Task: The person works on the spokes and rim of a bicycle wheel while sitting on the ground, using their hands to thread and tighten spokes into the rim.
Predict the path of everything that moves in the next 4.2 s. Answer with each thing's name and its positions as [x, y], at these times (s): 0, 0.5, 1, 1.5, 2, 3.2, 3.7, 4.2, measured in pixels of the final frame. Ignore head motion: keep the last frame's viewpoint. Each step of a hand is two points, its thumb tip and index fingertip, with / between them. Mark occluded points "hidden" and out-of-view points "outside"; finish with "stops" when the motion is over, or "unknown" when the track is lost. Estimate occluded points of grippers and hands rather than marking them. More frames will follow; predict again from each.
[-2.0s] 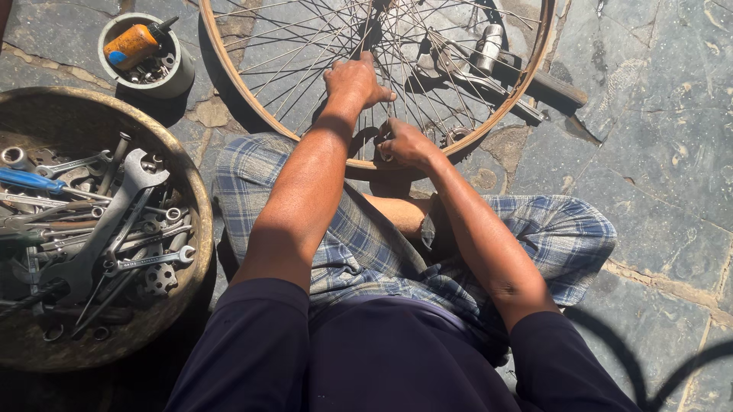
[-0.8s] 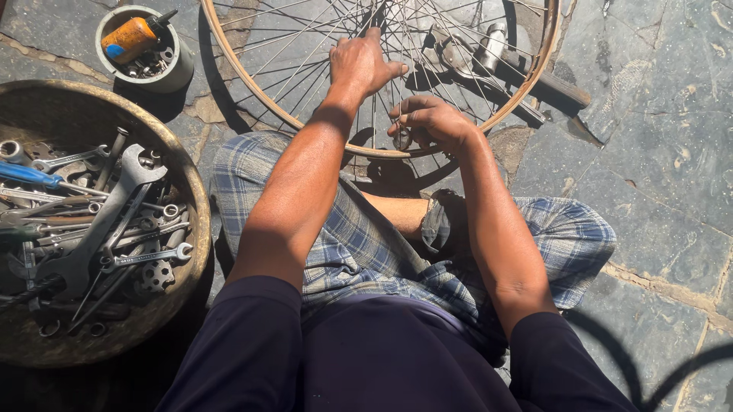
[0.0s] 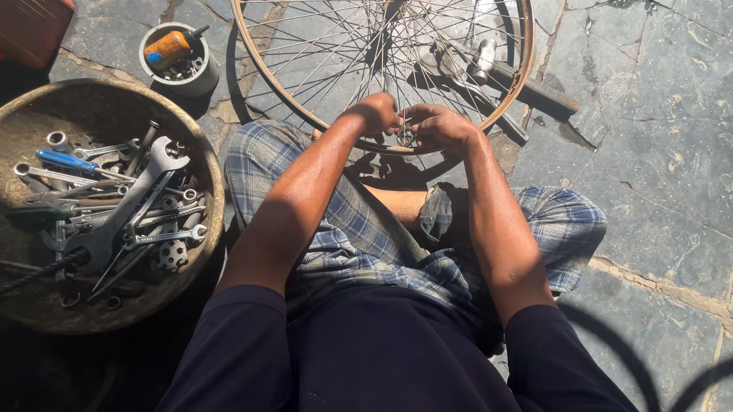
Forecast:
spoked bicycle wheel with rusty rim: [383, 23] [382, 20] [385, 22] [382, 23] [385, 27] [393, 85] [390, 108] [387, 130]
left hand: [396, 121]/[391, 121] [398, 104]/[394, 116] [402, 81]/[391, 109] [398, 123]/[397, 122] [479, 100]/outside [485, 284]/[476, 224] [506, 308]/[495, 260] [505, 290]/[497, 250]

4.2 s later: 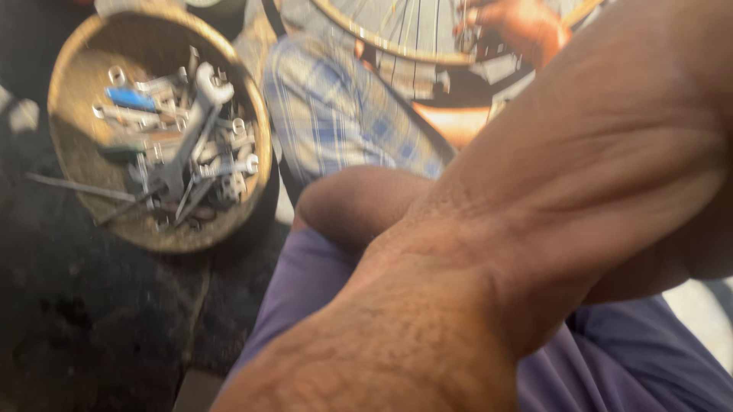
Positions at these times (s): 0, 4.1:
spoked bicycle wheel with rusty rim: [429, 17] outside
small round metal spoke wrench: [467, 40] [422, 60]
left hand: [574, 223]/[568, 174] outside
right hand: [468, 24]/[458, 14] [424, 52]/[434, 25]

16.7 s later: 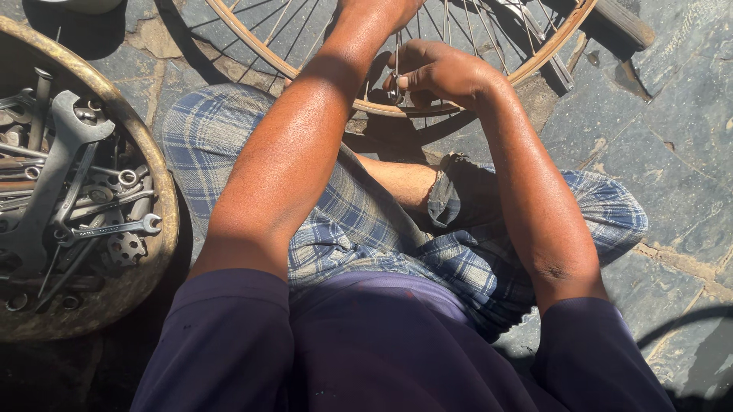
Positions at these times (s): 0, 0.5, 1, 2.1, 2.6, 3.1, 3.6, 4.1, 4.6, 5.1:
spoked bicycle wheel with rusty rim: [412, 21] [409, 19] outside outside outside outside stops
small round metal spoke wrench: [396, 93] [396, 92] hidden [417, 91] [411, 90] [409, 88] [408, 85] [407, 83] [406, 85] [389, 82]
right hand: [399, 82]/[391, 67] [397, 87]/[391, 69] [398, 85]/[409, 62] [421, 83]/[414, 81] [416, 79]/[405, 54] [403, 85]/[416, 64] [399, 83]/[406, 70] [408, 82]/[404, 51] [412, 81]/[400, 63] [394, 77]/[415, 59]

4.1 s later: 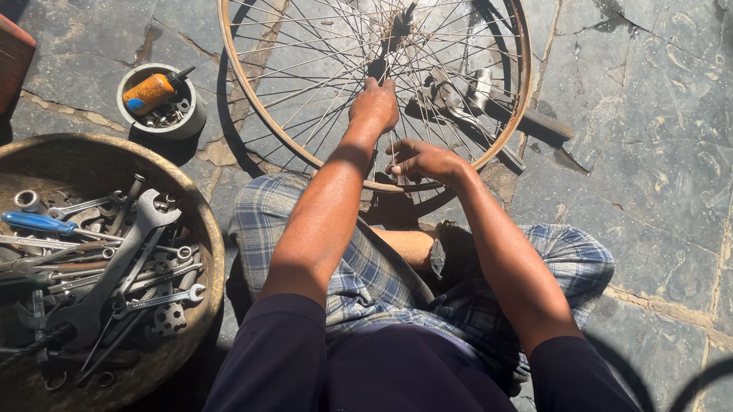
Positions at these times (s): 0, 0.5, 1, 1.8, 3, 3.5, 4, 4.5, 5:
small round metal spoke wrench: [394, 172] [393, 171] [380, 173] [395, 173] [390, 174] [393, 174] [386, 176] [380, 178] [377, 176]
right hand: [394, 170]/[389, 151] [397, 167]/[387, 158] [383, 169]/[397, 157] [399, 166]/[387, 156] [385, 168]/[388, 154] [386, 171]/[388, 165] [382, 173]/[383, 157] stops

